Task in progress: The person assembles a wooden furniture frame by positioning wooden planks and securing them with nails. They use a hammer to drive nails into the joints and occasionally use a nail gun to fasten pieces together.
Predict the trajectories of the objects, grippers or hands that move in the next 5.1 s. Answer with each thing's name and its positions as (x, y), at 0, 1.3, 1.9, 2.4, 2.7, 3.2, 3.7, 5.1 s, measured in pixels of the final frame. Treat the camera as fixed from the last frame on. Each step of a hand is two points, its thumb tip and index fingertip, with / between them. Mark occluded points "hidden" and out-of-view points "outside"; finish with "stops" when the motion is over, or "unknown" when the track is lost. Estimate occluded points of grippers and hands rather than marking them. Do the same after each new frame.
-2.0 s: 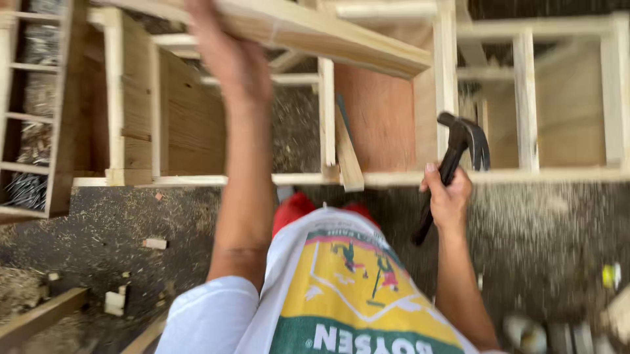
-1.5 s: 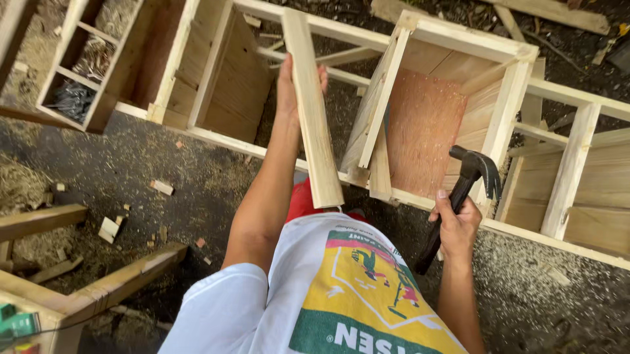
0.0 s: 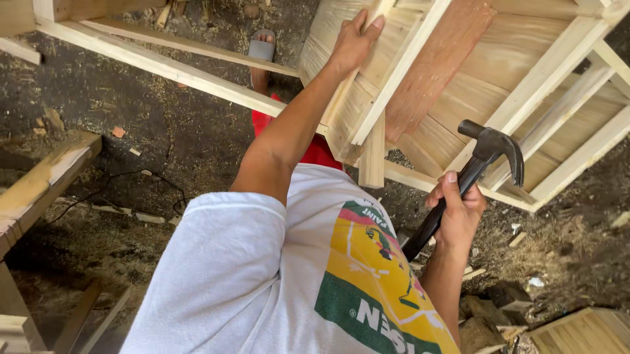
black-handled claw hammer: (465, 182) (473, 151) (460, 184) (439, 175) (441, 145) (458, 128) (400, 117) (390, 127)
short wooden strip with orange grain: (356, 57) (376, 16) outside (444, 137) (421, 127) (424, 131) (419, 111) (413, 119)
left hand: (389, 12)/(368, 1) (382, 20)/(367, 8) outside (457, 151)/(439, 132) (336, 76)/(332, 59) outside outside outside
right hand: (451, 174)/(445, 181) (459, 140)/(453, 140) (463, 163)/(453, 162) (424, 172)/(432, 164) (427, 143)/(428, 136) (438, 133)/(437, 133) (378, 121)/(385, 114) (368, 117)/(377, 115)

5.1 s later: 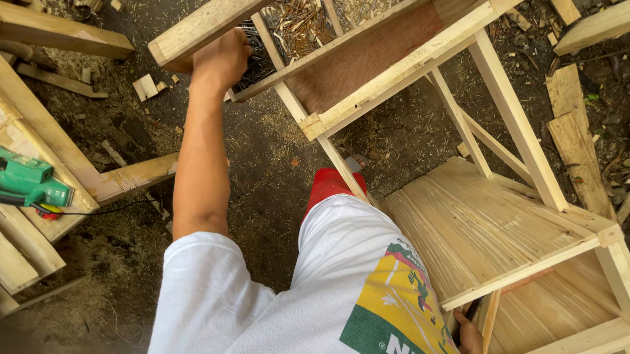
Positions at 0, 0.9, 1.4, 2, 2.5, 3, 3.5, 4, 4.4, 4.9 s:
black-handled claw hammer: (467, 318) (468, 315) (469, 315) (463, 314) (464, 312) (470, 316) (467, 319) (482, 343) outside outside
short wooden strip with orange grain: (488, 325) (489, 324) (490, 325) (490, 320) (491, 321) (489, 323) (490, 328) (488, 332) (480, 341) (480, 341)
left hand: (246, 47)/(243, 53) (255, 63)/(257, 65) (238, 53)/(242, 53) (248, 63)/(251, 58) (221, 41)/(225, 34) (241, 53)/(241, 62) (267, 75)/(271, 78) (415, 151)/(423, 148) (558, 203)/(559, 199) (572, 198)/(576, 198)
right hand: (455, 301)/(456, 300) (456, 300)/(454, 300) (457, 300)/(452, 298) (455, 296)/(459, 287) (457, 299)/(460, 292) (457, 302)/(458, 294) (457, 304)/(452, 301) (479, 330)/(475, 322) outside outside

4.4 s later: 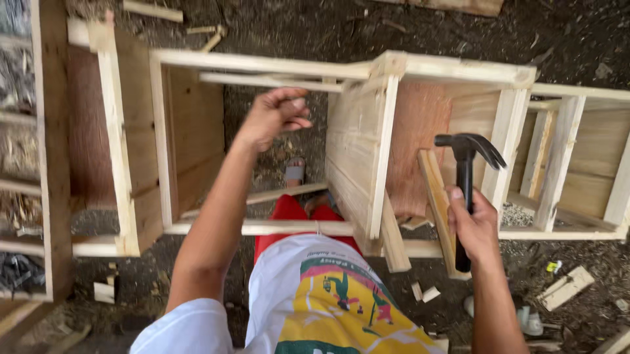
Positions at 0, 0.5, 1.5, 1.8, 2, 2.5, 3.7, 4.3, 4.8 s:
black-handled claw hammer: (465, 192) (483, 75) (411, 14) (423, 17) outside (416, 19) outside outside (480, 130)
left hand: (299, 99)/(304, 92) (360, 54)/(364, 50) (367, 71)/(369, 73) (367, 74)/(369, 75) (367, 73)/(369, 74) (367, 75)/(368, 76) (293, 78)/(290, 70) (293, 79)/(290, 69) (299, 87)/(293, 67)
right hand: (454, 192)/(448, 194) (467, 83)/(468, 74) (400, 21)/(394, 3) (403, 25)/(394, 15) outside (400, 12)/(388, 1) outside (403, 4)/outside (461, 133)/(463, 139)

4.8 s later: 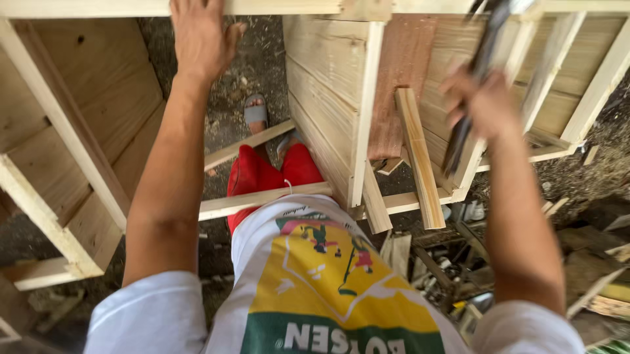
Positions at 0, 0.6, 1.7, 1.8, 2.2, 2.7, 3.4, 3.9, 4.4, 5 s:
black-handled claw hammer: (475, 79) (430, 160) (437, 237) (437, 234) (429, 226) (437, 189) outside outside outside outside
short wooden strip with orange grain: (419, 157) (422, 164) (323, 112) (325, 106) (327, 102) (326, 105) (325, 108) (324, 102) (321, 94) (322, 96)
left hand: (240, 24)/outside (325, 172)/(324, 160) (333, 96)/(311, 82) (335, 96)/(313, 80) (333, 71)/(312, 66) (339, 23)/(324, 27) (341, 22)/(323, 31) (341, 21)/(320, 33) (340, 21)/(327, 29) (340, 26)/(327, 35)
right hand: (453, 83)/(454, 89) (418, 171)/(423, 156) (416, 223)/(419, 200) (416, 224)/(419, 200) (407, 215)/(410, 190) (414, 179)/(414, 155) outside outside outside outside

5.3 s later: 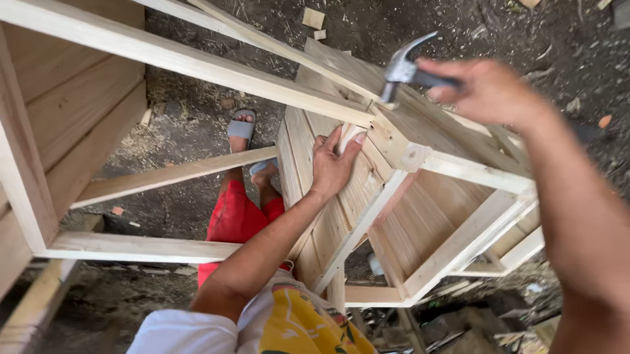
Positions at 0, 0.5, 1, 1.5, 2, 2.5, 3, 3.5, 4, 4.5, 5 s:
black-handled claw hammer: (453, 83) (481, 39) (528, 86) (442, 94) (458, 50) (566, 171) (467, 291) (397, 327) outside outside outside
left hand: (362, 141)/(346, 127) (351, 158)/(338, 141) (352, 158)/(341, 140) (352, 158)/(342, 141) (354, 162)/(340, 145) (323, 211)/(313, 190) (110, 270)/(113, 256) outside outside outside outside
right hand: (444, 86)/(442, 66) (478, 59)/(481, 31) (520, 16)/outside (440, 86)/(428, 66) (439, 63)/(431, 51) (576, 151)/(606, 113) (497, 257)/(478, 268) (440, 319)/(427, 327) outside outside outside

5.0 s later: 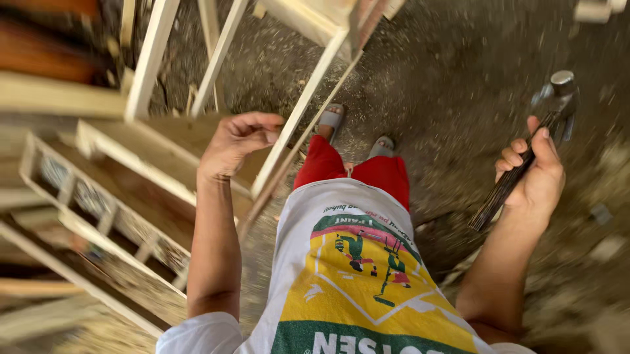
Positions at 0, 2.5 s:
black-handled claw hammer: (527, 155) (362, 130)
right hand: (546, 134)/(535, 126) (370, 118)/(361, 119)

